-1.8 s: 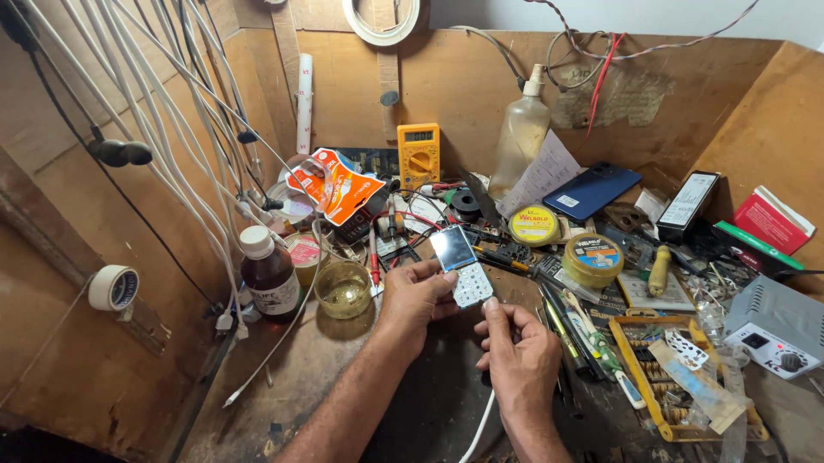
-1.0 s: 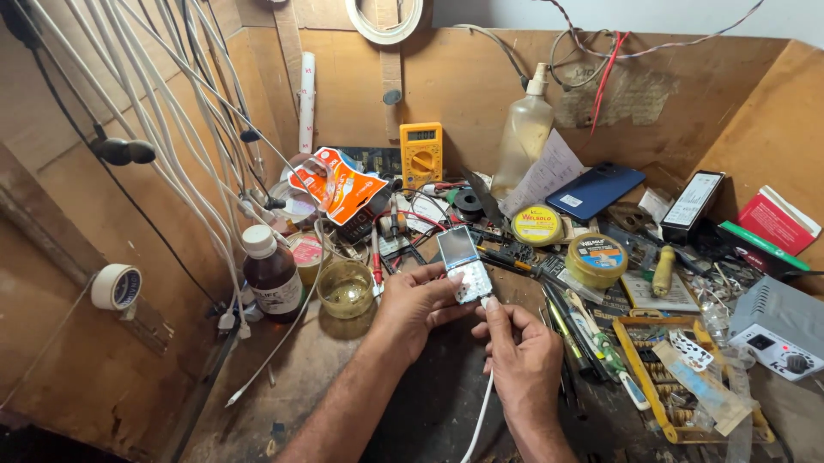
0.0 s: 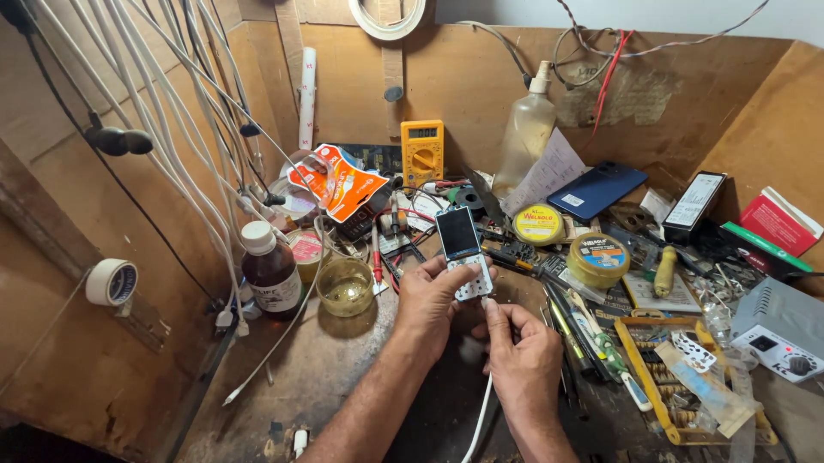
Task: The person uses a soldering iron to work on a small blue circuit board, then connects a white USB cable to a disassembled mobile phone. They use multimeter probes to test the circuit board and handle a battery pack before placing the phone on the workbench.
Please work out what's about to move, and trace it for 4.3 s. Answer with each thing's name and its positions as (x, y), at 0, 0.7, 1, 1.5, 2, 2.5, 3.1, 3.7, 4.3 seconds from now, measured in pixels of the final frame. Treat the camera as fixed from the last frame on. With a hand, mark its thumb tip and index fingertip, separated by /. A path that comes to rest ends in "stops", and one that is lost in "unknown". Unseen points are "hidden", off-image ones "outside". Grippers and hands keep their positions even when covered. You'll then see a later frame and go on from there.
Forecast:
disassembled phone with blue circuit board: (463, 255) (486, 280) (467, 293) stops
white USB cable: (484, 409) (485, 445) (477, 456) (482, 457) (452, 374) stops
red multimeter probe: (376, 256) (383, 226) (386, 214) (390, 195) (453, 236) (510, 267) (519, 267) (510, 284) (517, 297)
black multimeter probe: (394, 216) hidden hidden hidden hidden (403, 265) (396, 270) (406, 272) (414, 271)
left hand: (472, 265)/(478, 256) (402, 212)/(384, 216) (380, 225)/(371, 217) (392, 220)/(374, 210) (455, 235)/(438, 233) (434, 282)/(424, 267) (423, 282)/(421, 275) (436, 287)/(434, 278) (440, 288)/(436, 283)
right hand: (486, 303)/(476, 317) (500, 318)/(504, 331) (471, 333)/(483, 341) (467, 331)/(481, 335) (482, 272)/(471, 291) (493, 277)/(488, 281) (497, 275)/(497, 271) (485, 290)/(485, 284) (491, 306)/(487, 305)

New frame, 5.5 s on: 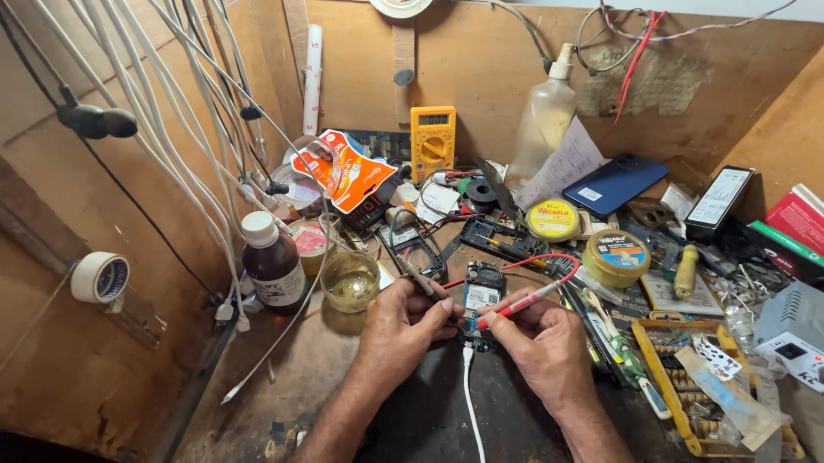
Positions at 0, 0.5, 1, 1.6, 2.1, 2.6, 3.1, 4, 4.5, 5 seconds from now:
red multimeter probe: (521, 305) (516, 304) (514, 304) (515, 304) (515, 305) (541, 299) (543, 296) (535, 271) (513, 275) (518, 278)
black multimeter probe: (420, 279) (418, 279) (417, 279) (417, 279) (418, 280) (418, 279) (413, 279) (411, 259) (399, 259) (399, 265)
left hand: (446, 302)/(444, 297) (445, 299)/(440, 294) (447, 301)/(442, 296) (447, 302)/(442, 295) (446, 303)/(442, 298) (446, 302)/(443, 296) (435, 296)/(435, 290) (432, 271)/(432, 276) (427, 274)/(430, 267) (426, 279)/(428, 271)
right hand: (489, 317)/(488, 313) (488, 315)/(488, 313) (488, 316)/(486, 314) (485, 318)/(487, 315) (486, 318)/(486, 316) (514, 305)/(511, 305) (520, 299)/(521, 299) (507, 273)/(507, 276) (488, 284)/(486, 285) (483, 286)/(482, 280)

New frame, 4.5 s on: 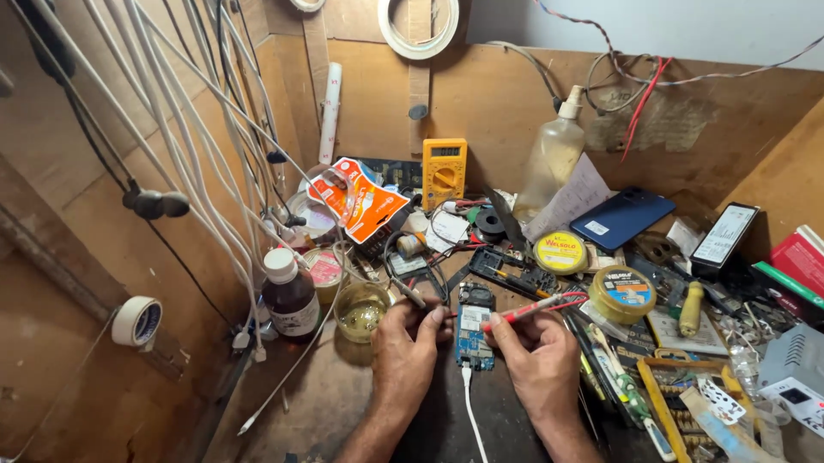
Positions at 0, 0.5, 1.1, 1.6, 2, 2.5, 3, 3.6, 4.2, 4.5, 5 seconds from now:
red multimeter probe: (521, 313) (527, 316) (520, 318) (518, 325) (513, 327) (516, 325) (520, 321) (518, 324) (524, 333) (522, 333) (536, 326)
black multimeter probe: (411, 295) (412, 302) (416, 301) (411, 302) (411, 303) (410, 303) (414, 304) (416, 301) (424, 310) stops
right hand: (497, 321)/(495, 321) (492, 324)/(492, 317) (486, 330)/(486, 325) (489, 334)/(485, 332) (486, 340)/(482, 333) (486, 336)/(482, 331) (486, 335)/(486, 332) (484, 333)/(484, 333) (489, 338)/(489, 339) (489, 339)/(488, 339) (501, 327)/(500, 329)

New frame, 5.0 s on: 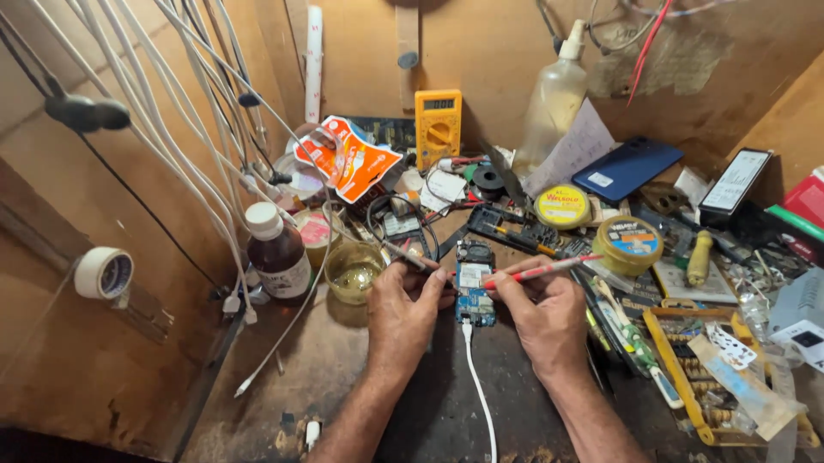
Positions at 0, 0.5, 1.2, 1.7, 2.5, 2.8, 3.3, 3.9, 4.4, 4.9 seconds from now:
disassembled phone with blue circuit board: (475, 283) (475, 283) (475, 283) (474, 267) (458, 277) (457, 264) (460, 253) (469, 164) (445, 280) (428, 336)
white USB cable: (480, 392) (480, 392) (480, 392) (480, 392) (508, 400) (513, 401) (521, 409) (516, 408) (477, 438) (381, 265)
red multimeter probe: (534, 273) (472, 240) (423, 197) (416, 225) stops
black multimeter probe: (413, 257) (455, 237) (387, 163) (381, 170) stops
left hand: (440, 270)/(438, 268) (481, 254)/(472, 255) (416, 191)/(390, 165) (486, 296)/(455, 260) (463, 282)/(463, 272) (461, 271)/(459, 260) (465, 261)/(464, 252) (475, 189)/(472, 170) (453, 303)/(454, 275) (436, 355)/(415, 315)
right hand: (498, 277)/(497, 279) (486, 272)/(481, 263) (518, 252)/(511, 263) (520, 252)/(513, 263) (520, 255)/(512, 267) (521, 268)/(502, 285) (468, 303)/(456, 321) (478, 300)/(464, 321) (437, 187)/(442, 198) (422, 184)/(420, 200)

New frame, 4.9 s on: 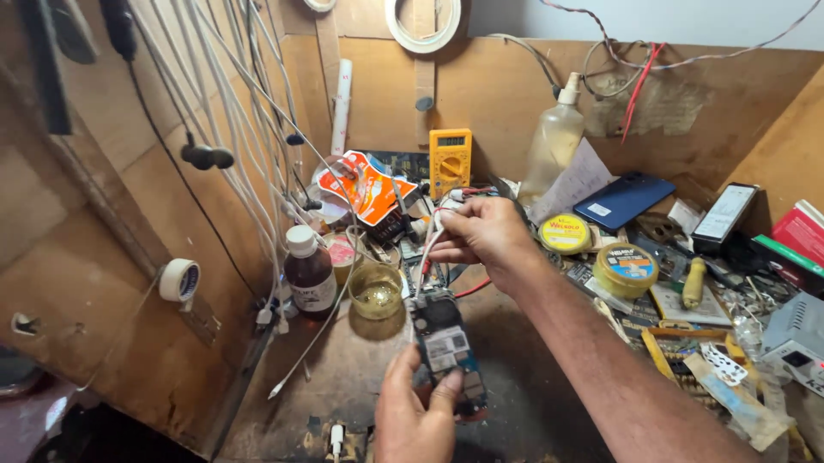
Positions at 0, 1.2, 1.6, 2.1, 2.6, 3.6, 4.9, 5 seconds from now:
disassembled phone with blue circuit board: (448, 351) (447, 286) (456, 259) (483, 278) (488, 286) (486, 288) hidden hidden
white USB cable: (424, 270) hidden (419, 291) stops
round tin with blue and orange label: (624, 270) (624, 270) (624, 270) (632, 269) (652, 267) (643, 275) stops
clear plastic bag: hidden hidden hidden (608, 290) (608, 290) (621, 264) (521, 302) (518, 300)
black phone battery with white label: hidden hidden hidden (592, 281) (592, 281) (614, 237) (539, 293) (545, 292)
left hand: (456, 368)/(436, 331) (450, 307)/(438, 278) (461, 272)/(463, 255) (478, 274)/(486, 266) (477, 289)/(477, 263) (466, 278)/(469, 261) (505, 282)/(525, 269) (510, 284)/(514, 265)
right hand: (444, 213)/(442, 227) (471, 281)/(467, 278) (508, 269)/(502, 264) (623, 280)/(658, 245) (628, 275)/(668, 244) (616, 236)/(629, 220) (557, 274)/(532, 278) (563, 272)/(544, 277)

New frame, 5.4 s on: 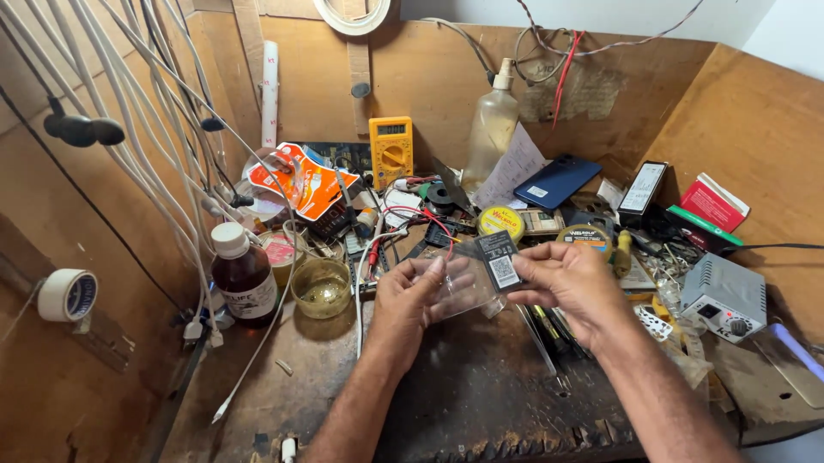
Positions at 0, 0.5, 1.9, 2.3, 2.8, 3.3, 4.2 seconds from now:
clear plastic bag: (469, 277) (471, 272) (500, 248) (495, 255) (473, 227) (499, 249) (530, 207)
black phone battery with white label: (500, 262) (480, 239) (516, 229) (502, 244) (451, 283) (461, 270) (512, 221)
left hand: (438, 262)/(450, 264) (397, 241)/(450, 247) (405, 240)/(473, 249) (409, 244)/(466, 253) (438, 265)/(452, 253) (452, 267)/(456, 277) (414, 277)/(408, 256)
right hand: (519, 260)/(514, 260) (498, 213)/(505, 203) (532, 198)/(536, 198) (542, 206)/(546, 206) (539, 180)/(539, 187) (513, 241)/(506, 248) (519, 224)/(531, 201)

